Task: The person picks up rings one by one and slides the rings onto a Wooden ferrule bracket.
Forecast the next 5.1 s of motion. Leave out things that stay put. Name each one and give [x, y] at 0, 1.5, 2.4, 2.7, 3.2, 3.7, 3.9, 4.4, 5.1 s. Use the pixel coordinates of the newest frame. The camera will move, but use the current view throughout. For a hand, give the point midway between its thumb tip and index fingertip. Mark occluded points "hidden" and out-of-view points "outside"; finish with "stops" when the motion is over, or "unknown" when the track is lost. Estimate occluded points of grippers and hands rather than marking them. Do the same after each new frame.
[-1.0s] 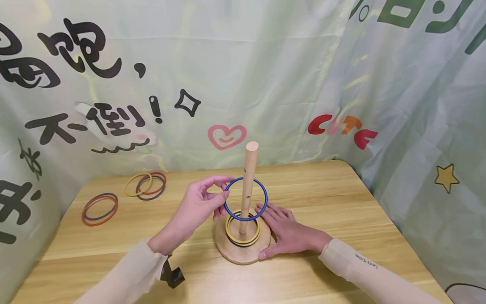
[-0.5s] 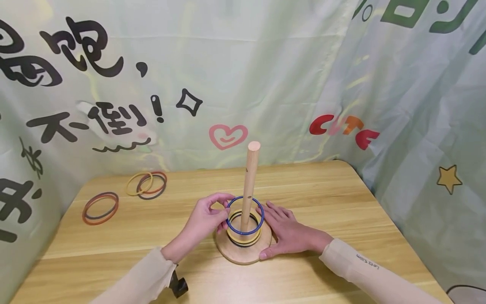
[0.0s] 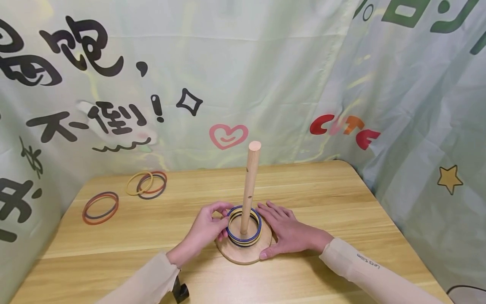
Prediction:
yellow plastic ring: [139, 183] [139, 183] [139, 183] [139, 182] [140, 180] [139, 162] [146, 170] [171, 182] [199, 168]
left hand: [236, 215] [214, 214] [147, 188] [148, 186] [150, 182] [136, 166] [137, 165] [159, 173] [183, 153]

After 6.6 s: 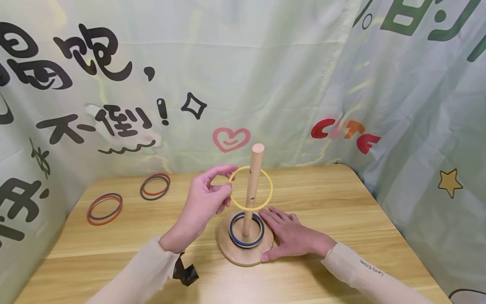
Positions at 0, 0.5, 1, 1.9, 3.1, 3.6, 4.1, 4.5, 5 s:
yellow plastic ring: [251, 188] [249, 214] [247, 224] stops
blue plastic ring: [154, 188] [154, 188] [154, 188] [154, 188] [154, 188] [155, 188] [164, 190] [183, 198] [199, 192]
left hand: [237, 179] [239, 206] [239, 217] [235, 219] [166, 196] [163, 199] [168, 197] [178, 191] [188, 182]

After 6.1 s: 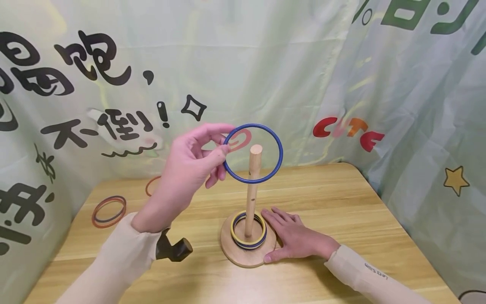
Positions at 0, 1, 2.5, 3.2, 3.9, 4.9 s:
blue plastic ring: [252, 153] [243, 185] [249, 226] stops
left hand: [236, 140] [233, 176] [240, 218] [216, 212] [167, 192] [173, 199]

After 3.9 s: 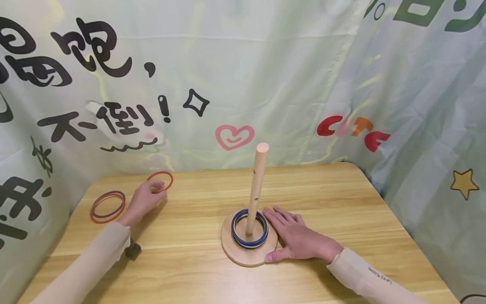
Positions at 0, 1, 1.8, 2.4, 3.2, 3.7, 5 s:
red plastic ring: [159, 182] [164, 189] [196, 191] [222, 147] [254, 174] [253, 202] [250, 224]
left hand: [167, 189] [173, 196] [190, 178] [207, 134] [243, 160] [244, 189] [239, 216]

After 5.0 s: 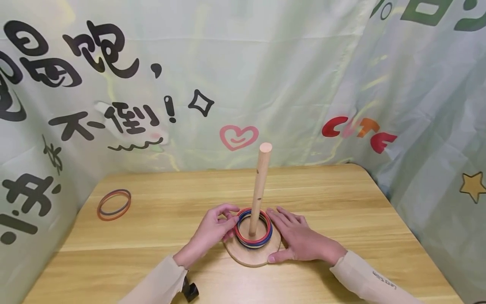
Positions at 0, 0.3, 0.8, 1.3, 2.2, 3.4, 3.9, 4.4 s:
red plastic ring: [114, 205] [114, 205] [114, 205] [114, 205] [115, 214] [150, 214] [179, 205] [206, 183]
left hand: [243, 216] [224, 214] [164, 205] [125, 210] [128, 220] [156, 200] [172, 193] [194, 167]

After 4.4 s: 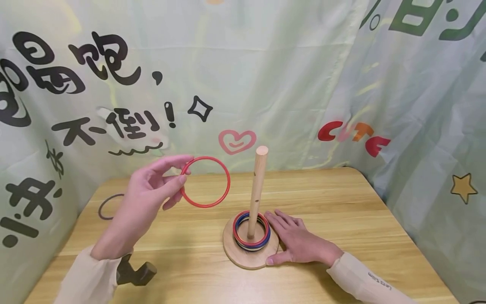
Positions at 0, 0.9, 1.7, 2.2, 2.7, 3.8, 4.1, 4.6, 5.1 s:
red plastic ring: [205, 182] [230, 146] [252, 174] [255, 193] [254, 211] [251, 224] stops
left hand: [194, 169] [213, 131] [240, 160] [246, 181] [247, 201] [242, 216] [244, 218] [239, 216] [210, 210]

